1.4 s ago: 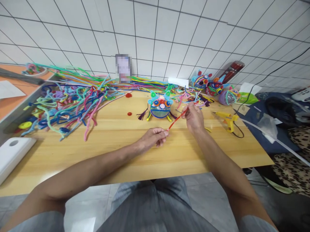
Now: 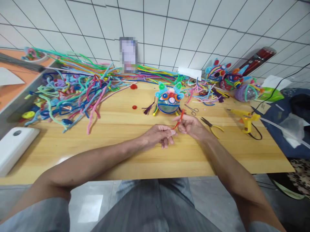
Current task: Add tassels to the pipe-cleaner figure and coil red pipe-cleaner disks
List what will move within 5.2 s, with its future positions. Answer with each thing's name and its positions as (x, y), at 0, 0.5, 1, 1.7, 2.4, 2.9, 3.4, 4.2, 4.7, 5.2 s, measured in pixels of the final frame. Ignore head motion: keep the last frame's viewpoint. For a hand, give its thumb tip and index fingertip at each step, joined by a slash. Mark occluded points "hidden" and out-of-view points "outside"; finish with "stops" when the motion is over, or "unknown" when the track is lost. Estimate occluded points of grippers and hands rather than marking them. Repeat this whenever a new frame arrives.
red pipe cleaner: (181, 119) (285, 94) (222, 101) (217, 109) (224, 104) (216, 104) (210, 104) (208, 116) (206, 121) (196, 122)
left hand: (181, 134)/(176, 137) (191, 120)/(188, 127) (221, 96)/(216, 102) (211, 115)/(202, 122) (191, 111)/(188, 121) (198, 118)/(193, 121) (200, 119)/(194, 124) (199, 131)/(194, 136) (196, 138)/(186, 145) (183, 141)/(171, 146)
right hand: (185, 126)/(174, 124) (269, 90)/(247, 100) (241, 92)/(222, 101) (234, 95)/(219, 105) (222, 100)/(208, 111) (205, 105)/(197, 116) (208, 102)/(197, 114) (223, 91)/(213, 106) (217, 95)/(211, 108) (212, 96)/(205, 110)

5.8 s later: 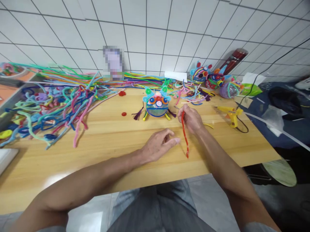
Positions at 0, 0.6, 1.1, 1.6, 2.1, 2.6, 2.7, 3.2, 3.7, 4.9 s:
red pipe cleaner: (185, 134) (172, 137) (172, 136) (172, 138) (171, 138) (180, 138) (178, 140) (183, 135) (187, 132) (177, 119)
left hand: (179, 139)/(174, 140) (177, 130)/(168, 138) (175, 133)/(165, 140) (175, 135)/(166, 143) (174, 134)/(164, 141) (172, 127)/(166, 134) (171, 125)/(167, 129) (161, 117)/(158, 127) (162, 119)/(158, 128) (164, 122)/(161, 128)
right hand: (185, 102)/(179, 115) (178, 109)/(170, 114) (176, 111)/(173, 113) (177, 111)/(178, 114) (182, 109)/(176, 111) (170, 126)/(171, 134) (167, 129)/(170, 137) (168, 129)/(170, 135) (173, 124)/(173, 131) (173, 119)/(173, 119)

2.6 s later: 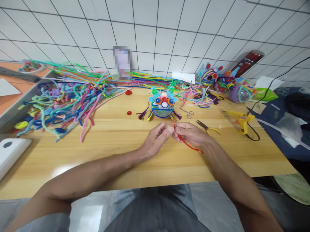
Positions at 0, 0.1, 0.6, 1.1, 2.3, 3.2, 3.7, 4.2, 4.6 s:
red pipe cleaner: (185, 142) (182, 143) (188, 138) (193, 135) (182, 121) (201, 117) (190, 113) (194, 112) (197, 113)
left hand: (177, 129)/(170, 136) (176, 128)/(172, 131) (166, 118)/(163, 128) (167, 121)/(163, 129) (169, 124)/(165, 130) (173, 125)/(173, 130) (178, 133)/(174, 137) (179, 136)/(174, 142) (177, 137)/(170, 142)
right hand: (175, 128)/(176, 136) (172, 131)/(174, 139) (173, 131)/(174, 137) (178, 126)/(178, 133) (178, 121)/(178, 121) (181, 120)/(178, 127) (176, 123)/(178, 131) (185, 115)/(181, 121) (183, 118)/(181, 125)

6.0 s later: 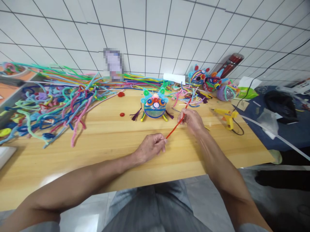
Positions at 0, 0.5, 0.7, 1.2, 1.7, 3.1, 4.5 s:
red pipe cleaner: (180, 121) (178, 125) (178, 125) (179, 127) (178, 125) (157, 135) (152, 136)
left hand: (167, 140)/(164, 146) (166, 143)/(164, 151) (167, 144)/(164, 152) (167, 145)/(165, 153) (166, 141)/(165, 149) (141, 125)/(142, 126) (148, 136)/(148, 137)
right hand: (180, 107)/(180, 117) (189, 100)/(186, 111) (189, 102)/(185, 107) (190, 100)/(187, 103) (193, 101)/(194, 96) (149, 130)/(150, 134) (153, 138)/(151, 141)

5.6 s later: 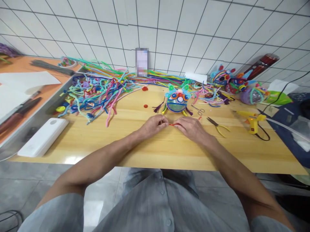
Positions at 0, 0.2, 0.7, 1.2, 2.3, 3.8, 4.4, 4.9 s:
red pipe cleaner: (174, 124) (182, 124) (179, 125) (180, 125) (181, 119) (188, 116) (186, 117) (178, 120)
left hand: (168, 124)/(167, 126) (171, 127)/(170, 126) (167, 119)/(164, 122) (169, 123)/(165, 125) (169, 122)/(161, 124) (165, 115)/(162, 119) (166, 115)/(161, 117) (170, 123)/(163, 123)
right hand: (175, 124)/(173, 125) (173, 126)/(172, 128) (176, 125)/(173, 128) (176, 124)/(173, 127) (179, 119)/(178, 121) (185, 116)/(184, 117) (182, 117)/(181, 119) (176, 121)/(175, 123)

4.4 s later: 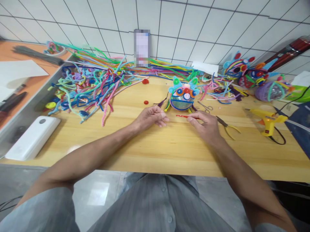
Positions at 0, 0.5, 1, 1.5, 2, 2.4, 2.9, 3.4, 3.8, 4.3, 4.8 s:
red pipe cleaner: (193, 118) (184, 122) (194, 117) (195, 117) (193, 123) (193, 123) (191, 123) (189, 126) (195, 123) (186, 121) (191, 114)
left hand: (169, 115)/(164, 116) (174, 126)/(165, 124) (165, 108)/(157, 111) (140, 83)/(139, 91) (158, 76)/(150, 82) (176, 125)/(168, 123) (176, 30)/(168, 51) (245, 79)/(263, 73) (199, 105)/(187, 109) (175, 126)/(170, 127) (172, 123)/(171, 124)
right hand: (187, 118)/(186, 119) (181, 122)/(180, 124) (189, 117)/(187, 118) (189, 117)/(187, 118) (185, 120)/(184, 122) (184, 121)/(183, 123) (183, 121)/(181, 122) (179, 126)/(177, 127) (187, 123)/(182, 125) (179, 123)/(177, 121) (178, 118)/(177, 122)

